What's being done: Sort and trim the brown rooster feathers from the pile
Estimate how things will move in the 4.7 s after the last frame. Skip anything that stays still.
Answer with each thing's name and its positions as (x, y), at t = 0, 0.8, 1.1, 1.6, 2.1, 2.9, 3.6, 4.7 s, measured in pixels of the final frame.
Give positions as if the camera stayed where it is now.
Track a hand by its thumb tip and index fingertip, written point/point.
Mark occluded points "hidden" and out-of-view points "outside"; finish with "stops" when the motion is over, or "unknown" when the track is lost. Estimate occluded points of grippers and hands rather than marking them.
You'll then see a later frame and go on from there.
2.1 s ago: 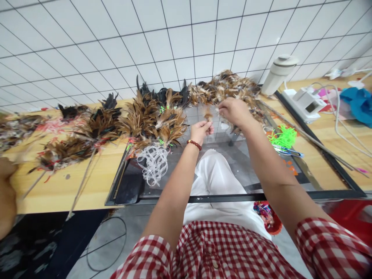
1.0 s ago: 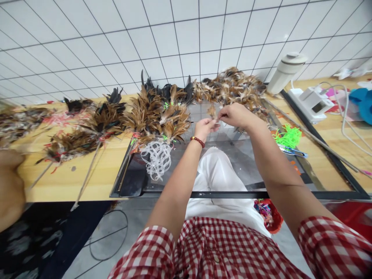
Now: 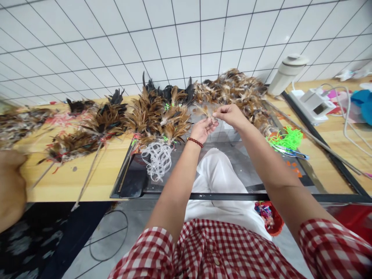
small bunch of brown feathers: (206, 110) (202, 110) (203, 109) (200, 109) (209, 109) (219, 111) (205, 111) (212, 112)
left hand: (211, 118)/(213, 119) (209, 116)/(210, 117) (209, 116)/(209, 117) (207, 114)/(209, 114) (214, 117)/(214, 118) (221, 123)/(224, 125) (212, 118)/(213, 117) (216, 118)/(216, 120)
right hand: (210, 115)/(218, 118) (212, 123)/(211, 113) (210, 121)/(211, 123) (294, 102)/(278, 110) unknown

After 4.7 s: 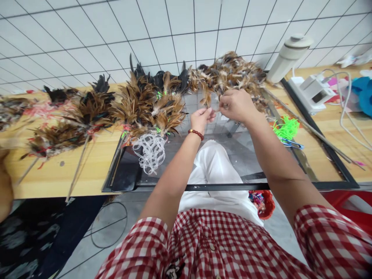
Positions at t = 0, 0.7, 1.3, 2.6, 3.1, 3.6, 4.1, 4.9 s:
small bunch of brown feathers: (207, 101) (203, 99) (208, 101) (207, 99) (198, 97) (205, 99) (207, 99) (204, 98)
right hand: (222, 107)/(219, 109) (215, 105)/(217, 106) (208, 108)/(215, 108) (210, 105)/(217, 105) (218, 116)/(220, 115) (209, 106)/(214, 104) (207, 105)/(214, 108) (208, 116)/(207, 94)

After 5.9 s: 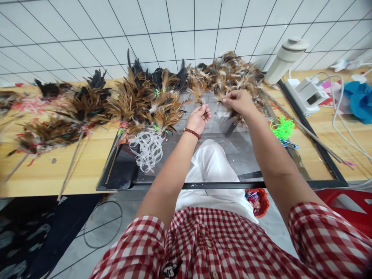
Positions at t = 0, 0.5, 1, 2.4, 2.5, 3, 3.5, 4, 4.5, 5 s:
small bunch of brown feathers: (198, 95) (196, 95) (203, 96) (202, 97) (199, 97) (210, 100) (207, 98) (213, 99) (203, 96) (197, 96)
left hand: (205, 105)/(207, 105) (204, 105)/(206, 106) (209, 107)/(210, 108) (210, 105)/(210, 107) (208, 106)/(210, 107) (216, 109)/(214, 113) (212, 110)/(213, 111) (218, 112)/(219, 114) (209, 105)/(210, 107) (207, 102)/(207, 105)
right hand: (223, 103)/(223, 104) (222, 114)/(228, 113) (217, 103)/(221, 103) (224, 118)/(221, 116) (224, 120)/(221, 120) (218, 110)/(211, 110) (223, 100)/(224, 98) (206, 108)/(218, 109) (216, 105)/(213, 92) (231, 110)/(228, 112)

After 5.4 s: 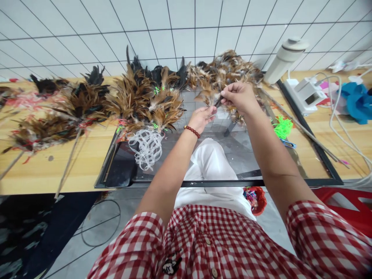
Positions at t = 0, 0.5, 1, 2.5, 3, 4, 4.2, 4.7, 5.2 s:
small bunch of brown feathers: (208, 96) (202, 96) (210, 97) (205, 96) (201, 96) (200, 94) (199, 93) (201, 97) (204, 98)
left hand: (214, 106)/(214, 108) (210, 106)/(211, 107) (215, 109)/(216, 111) (210, 107)/(212, 108) (208, 106)/(209, 107) (210, 104)/(211, 107) (207, 103)/(207, 105) (208, 105)/(210, 106) (210, 106)/(212, 108)
right hand: (215, 91)/(224, 94) (213, 98)/(223, 101) (211, 102)/(217, 105) (216, 101)/(220, 98) (211, 97)/(220, 101) (214, 104)/(221, 105) (214, 118)/(220, 116) (209, 102)/(214, 102) (209, 102)/(212, 104)

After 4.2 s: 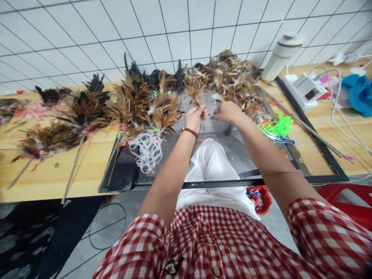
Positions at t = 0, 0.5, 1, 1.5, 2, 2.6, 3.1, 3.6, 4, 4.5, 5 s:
small bunch of brown feathers: (196, 95) (199, 98) (202, 99) (209, 100) (208, 95) (212, 96) (200, 95) (196, 94) stops
left hand: (204, 104)/(205, 106) (206, 106)/(208, 107) (208, 107)/(209, 109) (215, 112)/(214, 116) (214, 111)/(217, 112) (214, 110)/(216, 113) (207, 107)/(210, 108) (204, 105)/(205, 107) stops
right hand: (213, 118)/(219, 116) (207, 103)/(211, 103) (206, 103)/(210, 104) (216, 112)/(215, 114) (203, 106)/(215, 107) (204, 107)/(217, 107) (203, 114)/(201, 91) (235, 94)/(235, 94) (241, 90)/(240, 91) (231, 95)/(231, 91) (222, 124)/(222, 121)

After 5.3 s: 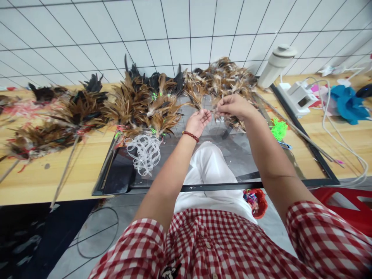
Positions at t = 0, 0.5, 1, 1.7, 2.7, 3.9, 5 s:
small bunch of brown feathers: (196, 100) (200, 101) (201, 102) (197, 99) (195, 98) (209, 103) (195, 95)
left hand: (204, 109)/(205, 111) (205, 111)/(207, 112) (207, 112)/(209, 114) (203, 110)/(205, 111) (203, 108)/(204, 109) (214, 111)/(211, 117) (203, 104)/(203, 110)
right hand: (214, 113)/(218, 113) (205, 110)/(213, 110) (207, 109)/(210, 110) (215, 114)/(214, 113) (206, 108)/(213, 108) (218, 110)/(217, 110) (205, 117)/(211, 117)

